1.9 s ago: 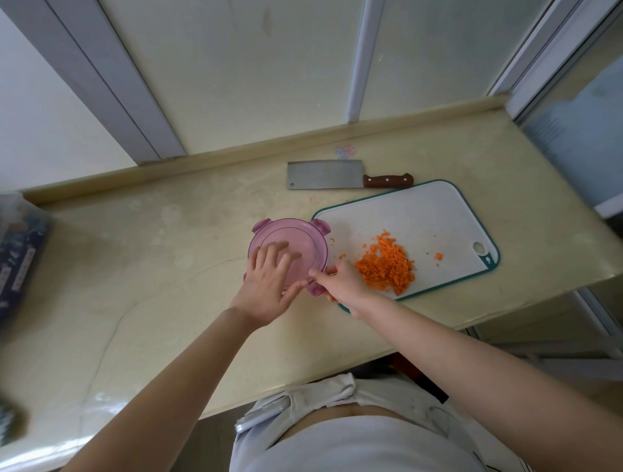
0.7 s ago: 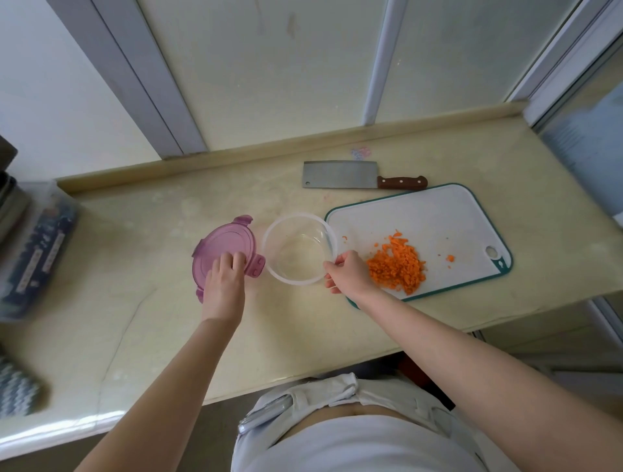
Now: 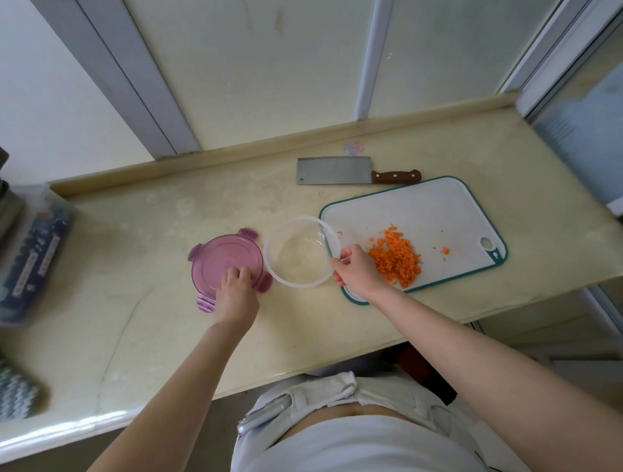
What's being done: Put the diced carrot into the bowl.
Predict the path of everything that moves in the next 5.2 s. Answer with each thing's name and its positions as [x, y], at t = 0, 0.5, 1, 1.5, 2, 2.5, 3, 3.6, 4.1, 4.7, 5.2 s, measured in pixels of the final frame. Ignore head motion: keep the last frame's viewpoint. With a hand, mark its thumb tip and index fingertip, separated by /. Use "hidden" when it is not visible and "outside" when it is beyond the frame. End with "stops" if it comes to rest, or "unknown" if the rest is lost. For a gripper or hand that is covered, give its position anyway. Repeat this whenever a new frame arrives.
white cutting board with green rim: [415, 237] [415, 237] [415, 237] [418, 235] [425, 239] [425, 222] [431, 207] [378, 201] [374, 195] [386, 186] [375, 183]
pile of diced carrot: [393, 258] [393, 258] [393, 258] [393, 258] [412, 259] [426, 246] [429, 226] [374, 214] [356, 221] [362, 215] [359, 209]
left hand: [241, 290]/[248, 276] [347, 283]/[354, 268] [367, 279]/[352, 255] [370, 270]/[358, 251] [371, 280]/[374, 265] [413, 243]/[420, 218] [424, 233]/[429, 218] [387, 234]/[389, 221] [319, 256]/[321, 239] [311, 233]/[315, 223] [345, 236]/[350, 222]
right hand: [332, 258]/[338, 258] [425, 270]/[428, 261] [417, 294]/[417, 289] [411, 291]/[409, 287] [413, 287]/[407, 281] [420, 276]/[416, 265] [423, 257]/[421, 246] [377, 246]/[373, 235] [367, 245]/[367, 239] [372, 239]/[374, 234] [365, 238]/[365, 227]

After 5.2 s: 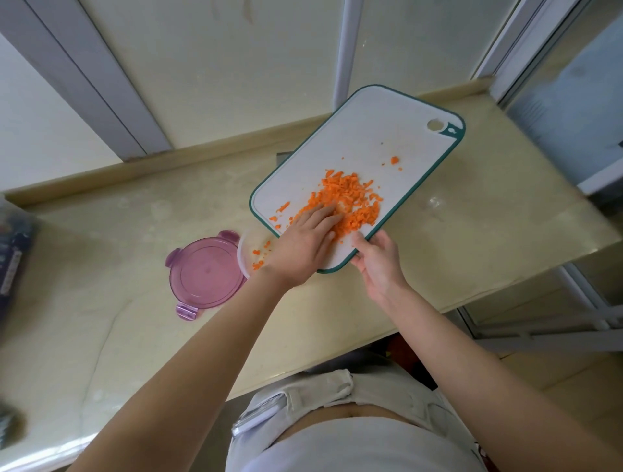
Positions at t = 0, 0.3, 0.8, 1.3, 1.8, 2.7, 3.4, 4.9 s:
white cutting board with green rim: [357, 175] [357, 174] [355, 168] [357, 171] [358, 173] [355, 178] [350, 176] [334, 189]
pile of diced carrot: [343, 202] [338, 205] [338, 200] [337, 199] [330, 201] [340, 206] [333, 208] [332, 206]
left hand: [331, 232]/[335, 217] [302, 256]/[305, 238] [299, 232]/[305, 214] [315, 234]/[345, 215] [270, 263]/[283, 247] [318, 244]/[323, 227] [341, 272]/[328, 255] [337, 232]/[334, 226]
right hand: [351, 232]/[350, 221] [350, 231]/[351, 226] [347, 229]/[346, 220] [350, 233]/[349, 218] [348, 234]/[350, 224] [353, 239]/[352, 226] [351, 237]/[348, 223] [360, 221]/[394, 186]

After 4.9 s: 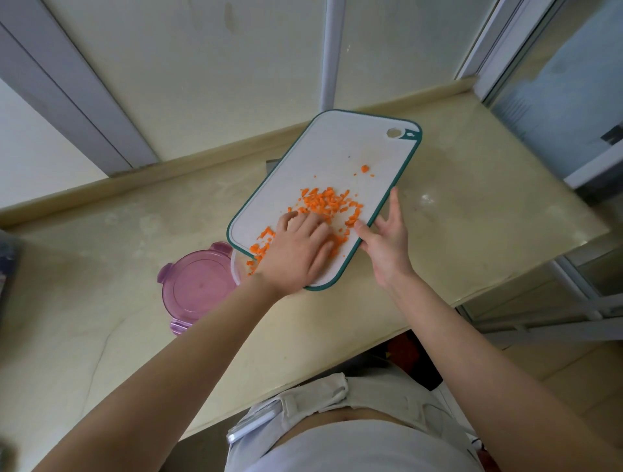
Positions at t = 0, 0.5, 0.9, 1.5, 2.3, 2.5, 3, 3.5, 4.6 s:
white cutting board with green rim: [325, 196] [328, 194] [327, 192] [329, 185] [254, 170] [251, 170] [256, 170] [258, 171] [238, 154]
pile of diced carrot: [324, 214] [321, 246] [311, 247] [314, 254] [271, 246] [267, 245] [262, 249] [259, 254] [253, 260]
left hand: [331, 240]/[328, 233] [324, 219]/[328, 206] [291, 227]/[295, 220] [253, 200]/[246, 192] [175, 196]/[191, 206] [172, 197]/[189, 209] [188, 188]/[180, 178] [181, 192]/[180, 178] [161, 184]/[162, 171]
right hand: [354, 227]/[385, 191] [355, 232]/[382, 195] [355, 226]/[382, 199] [373, 219]/[383, 200] [315, 188]/[321, 163] [280, 173]/[277, 140] [261, 195]/[251, 168] [265, 222]/[254, 193] [275, 273]/[257, 249]

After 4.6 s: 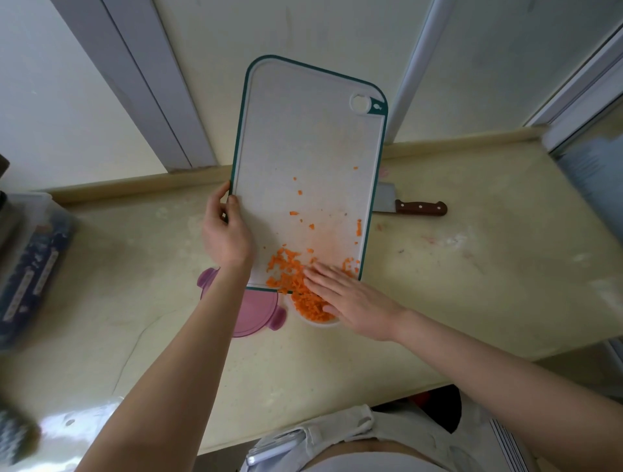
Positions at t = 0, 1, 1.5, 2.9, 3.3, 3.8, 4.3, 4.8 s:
white cutting board with green rim: [306, 177] [310, 176] [320, 161] [329, 164] [326, 164] [330, 164] [339, 174] [366, 184]
pile of diced carrot: [302, 287] [306, 294] [325, 300] stops
left hand: [227, 196]/[229, 182] [230, 197]/[231, 182] [239, 189]/[239, 174] [247, 190]/[246, 174] [244, 191]/[243, 174] [247, 192]/[246, 174] [254, 197]/[254, 179] [281, 201]/[283, 184]
right hand: [320, 304]/[304, 273] [315, 294]/[300, 266] [323, 261]/[313, 232] [338, 291]/[330, 265] [353, 305]/[351, 276] [351, 272]/[348, 243] [332, 280]/[323, 252] [436, 255]/[431, 245]

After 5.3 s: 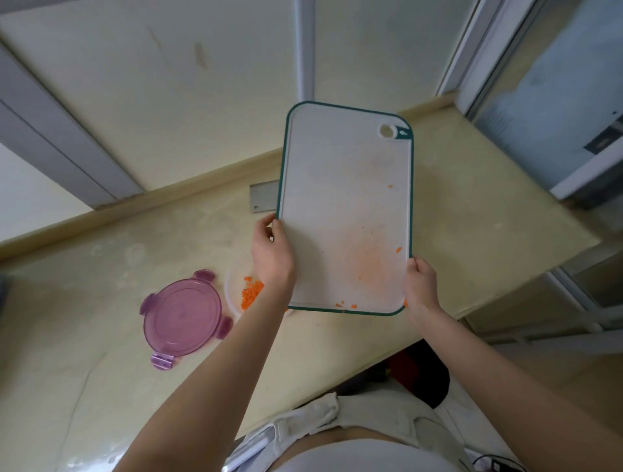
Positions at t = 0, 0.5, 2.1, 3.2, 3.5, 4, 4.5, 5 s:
pink round lid with clips: [183, 316] [183, 316] [183, 316] [183, 316] [184, 317] [184, 315] [183, 316] [165, 313]
white cutting board with green rim: [346, 208] [408, 235] [414, 237] [406, 233] stops
left hand: [274, 221]/[281, 216] [337, 264]/[331, 251] [339, 277]/[336, 254] [235, 321]/[227, 314] [233, 329]/[210, 328] [177, 328]/[170, 323] [168, 346]/[147, 343] [157, 349]/[158, 347]
right hand: [412, 266]/[402, 273] [456, 297]/[441, 294] [423, 307]/[409, 297] [304, 285]/[314, 275] [298, 286]/[301, 287] [276, 303]/[266, 290] [217, 340]/[206, 330] [188, 309]/[189, 302]

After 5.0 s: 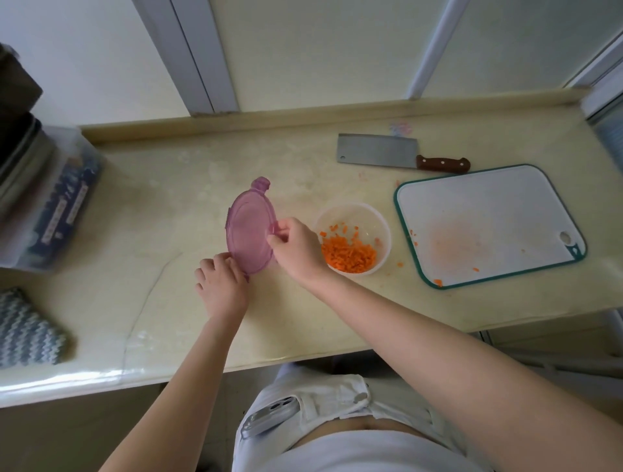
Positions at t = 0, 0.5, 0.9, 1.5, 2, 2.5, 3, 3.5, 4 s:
pink round lid with clips: [251, 231] [348, 213] [357, 225] [351, 236] stops
left hand: [230, 263]/[228, 261] [275, 243]/[284, 240] [301, 215]/[313, 219] [323, 222]/[308, 220] [324, 227]/[314, 204] [355, 258]/[338, 213] [354, 257]/[338, 212] [356, 258]/[339, 211] [349, 250]/[331, 208]
right hand: [275, 233]/[274, 227] [390, 215]/[380, 210] [391, 219]/[389, 223] [385, 234]/[385, 229] [388, 235]/[388, 219] [360, 218]/[363, 192] [364, 221]/[362, 200] [369, 222]/[372, 198] [383, 259]/[384, 243]

